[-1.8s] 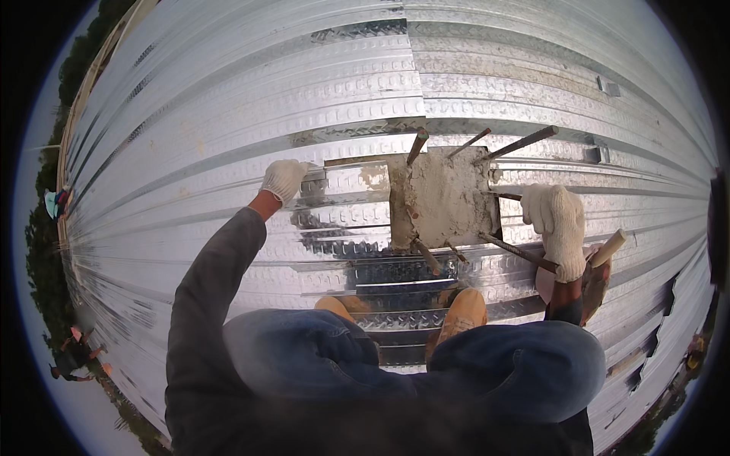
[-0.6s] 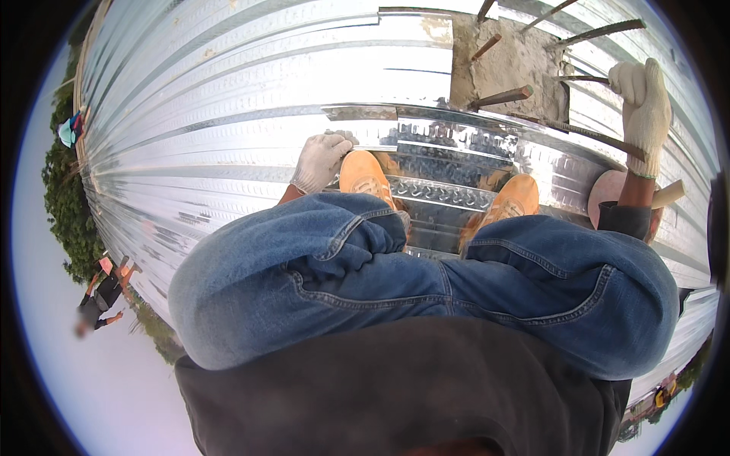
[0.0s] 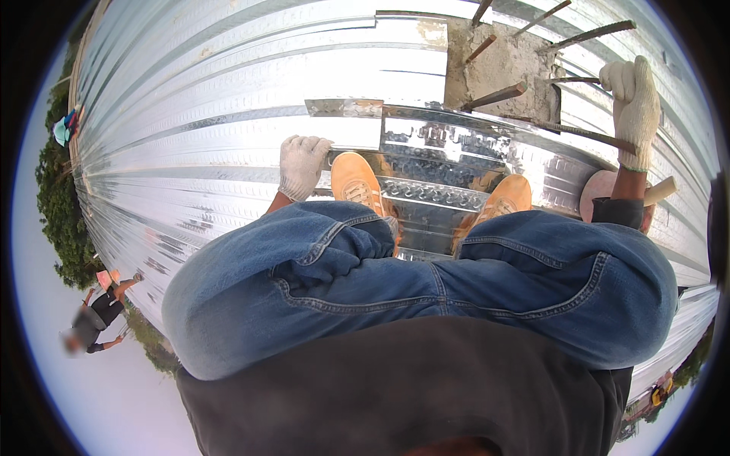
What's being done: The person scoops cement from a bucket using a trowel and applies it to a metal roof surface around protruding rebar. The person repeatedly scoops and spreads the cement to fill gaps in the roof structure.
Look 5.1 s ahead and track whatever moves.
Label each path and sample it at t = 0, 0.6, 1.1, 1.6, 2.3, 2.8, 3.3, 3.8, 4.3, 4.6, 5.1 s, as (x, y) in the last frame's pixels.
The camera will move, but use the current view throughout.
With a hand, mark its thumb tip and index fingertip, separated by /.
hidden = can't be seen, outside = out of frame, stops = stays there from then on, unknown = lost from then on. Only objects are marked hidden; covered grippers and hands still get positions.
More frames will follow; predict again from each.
small corrugated metal sheet offcut: (344, 123) (388, 81) (402, 79) (400, 70) (356, 56) (376, 75) (397, 25) (410, 28) (400, 34) (389, 42) (394, 42)
left hand: (323, 151)/(327, 144) (360, 118)/(364, 110) (381, 109)/(385, 103) (362, 78)/(366, 68) (356, 86)/(352, 77) (358, 53)/(340, 26) (382, 35)/(381, 39) (387, 36)/(389, 38) (375, 48)/(375, 50) (357, 52)/(359, 52) (364, 52)/(366, 51)

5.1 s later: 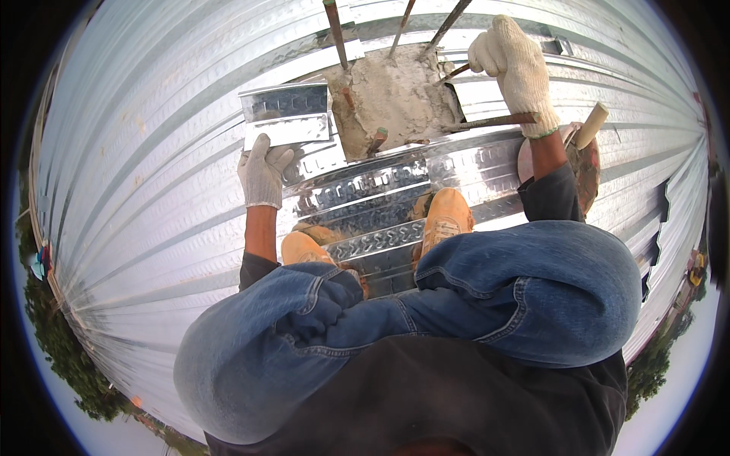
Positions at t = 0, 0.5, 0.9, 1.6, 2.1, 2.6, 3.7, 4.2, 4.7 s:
small corrugated metal sheet offcut: (287, 116) (305, 115) (303, 114) (262, 86) (279, 83) (308, 87) (193, 291) hidden hidden
left hand: (265, 138)/(267, 135) (285, 140)/(288, 141) (284, 137)/(285, 136) (238, 72)/(241, 80) (258, 101)/(260, 100) (287, 110)/(289, 110) (217, 303)/(221, 298) (248, 272)/(252, 273) (180, 217)/(179, 216)
right hand: (507, 23)/(510, 62) (502, 18)/(505, 58) (505, 22)/(512, 61) (513, 23)/(516, 59) (513, 24)/(513, 59) (516, 23)/(525, 66) (530, 32)/(522, 79) (554, 178)/(525, 184) (613, 396)/(584, 388)

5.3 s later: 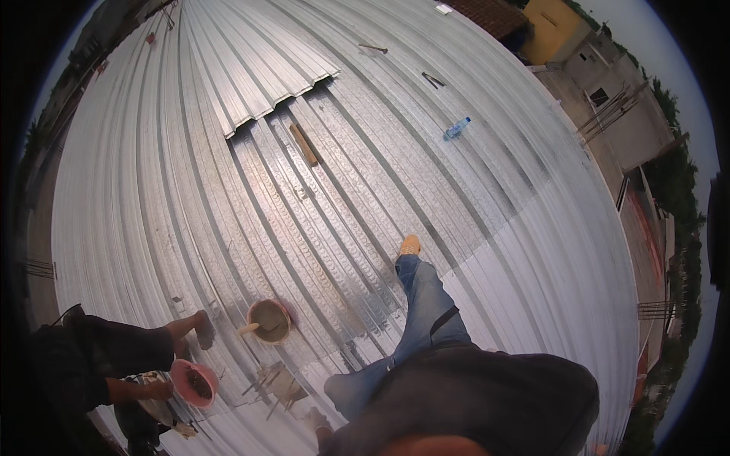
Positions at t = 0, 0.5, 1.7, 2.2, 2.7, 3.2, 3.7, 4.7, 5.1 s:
left hand: (311, 404)/(315, 406) (320, 252)/(317, 258) (363, 32)/(358, 38) (379, 5)/(375, 11) outside outside outside outside outside
right hand: (470, 360)/(475, 362) (472, 145)/(474, 154) (453, 30)/(453, 36) (442, 13)/(443, 18) (423, 2)/(425, 8) outside outside outside outside

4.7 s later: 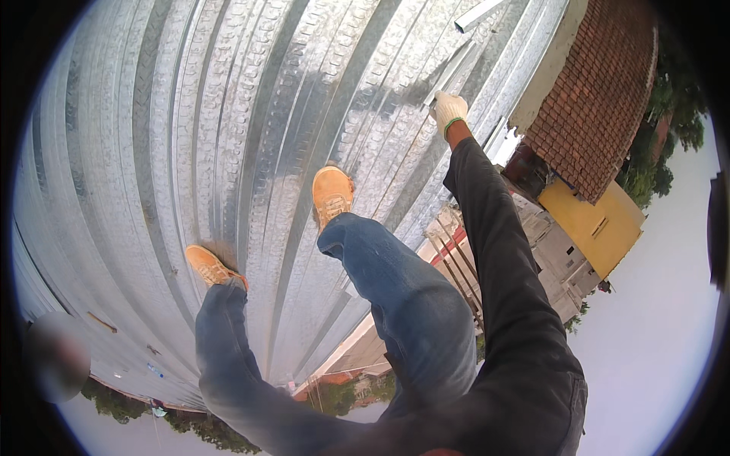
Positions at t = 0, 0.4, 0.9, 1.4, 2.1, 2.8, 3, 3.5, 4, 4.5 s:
narrow metal strip: (449, 72) (155, 426) outside outside (140, 453) (117, 440) (113, 437) (96, 418) (89, 405) (84, 391)
left hand: (278, 340)/(281, 342) (258, 393)/(264, 391) (191, 449)/(185, 433) (156, 453)/(146, 440) (137, 425)/(134, 419) (112, 415)/(110, 411) (110, 412)/(109, 408) (115, 400)/(115, 399) (115, 403)/(115, 400) (111, 392)/(111, 390)
right hand: (437, 89)/(436, 92) (318, 222)/(331, 219) outside (146, 454)/(143, 444) (130, 429)/(126, 421) (110, 417)/(107, 410) (106, 412)/(104, 407) (90, 400)/(87, 393) (83, 389)/(80, 384) (79, 374)/(77, 370)

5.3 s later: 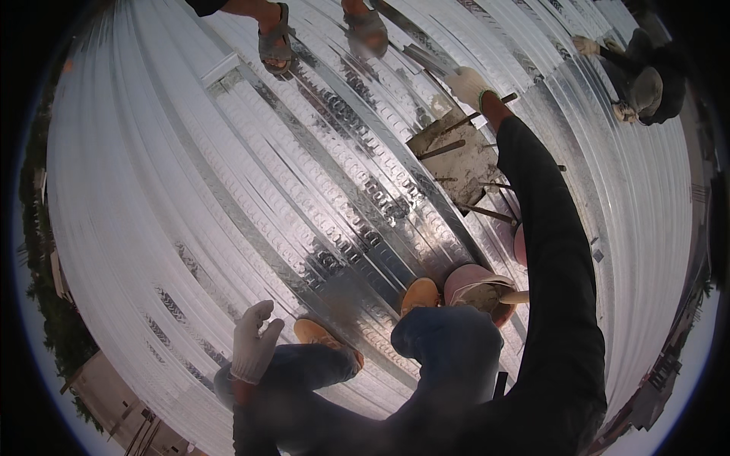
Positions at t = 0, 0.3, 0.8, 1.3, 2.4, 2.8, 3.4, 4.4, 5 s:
narrow metal strip: (433, 65) (426, 75) (416, 81) (416, 76) (428, 94) stops
left hand: (275, 326)/(265, 309) (265, 322)/(253, 303) (270, 322)/(258, 304) (274, 327)/(261, 308) (283, 289)/(275, 269) (279, 206)/(269, 189) (278, 242)/(275, 220) stops
right hand: (435, 83)/(440, 84) (438, 92)/(448, 89) (436, 96)/(441, 89) (433, 93)/(431, 75) (441, 68)/(430, 57) (547, 268)/(542, 229) (479, 357)/(493, 333) (467, 347)/(476, 337) (474, 338)/(483, 325)

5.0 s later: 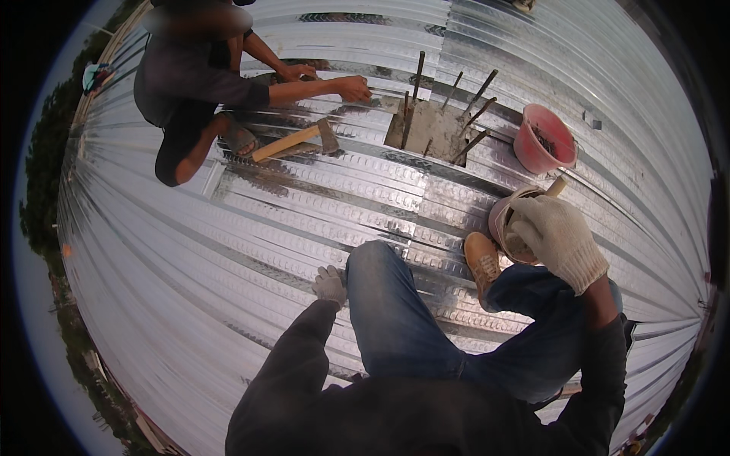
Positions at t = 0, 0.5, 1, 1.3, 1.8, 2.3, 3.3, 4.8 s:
left hand: (343, 286)/(331, 270) (346, 286)/(330, 271) (343, 279)/(331, 272) (342, 283)/(329, 272) (342, 285)/(331, 272) (375, 180)/(366, 175) (397, 169)/(382, 164) (403, 174)/(383, 170)
right hand: (522, 227)/(522, 214) (522, 221)/(521, 208) (522, 226)/(524, 213) (520, 225)/(524, 214) (531, 167)/(529, 145) (490, 34)/(481, 46) (434, 74)/(432, 67) (431, 63)/(439, 74)

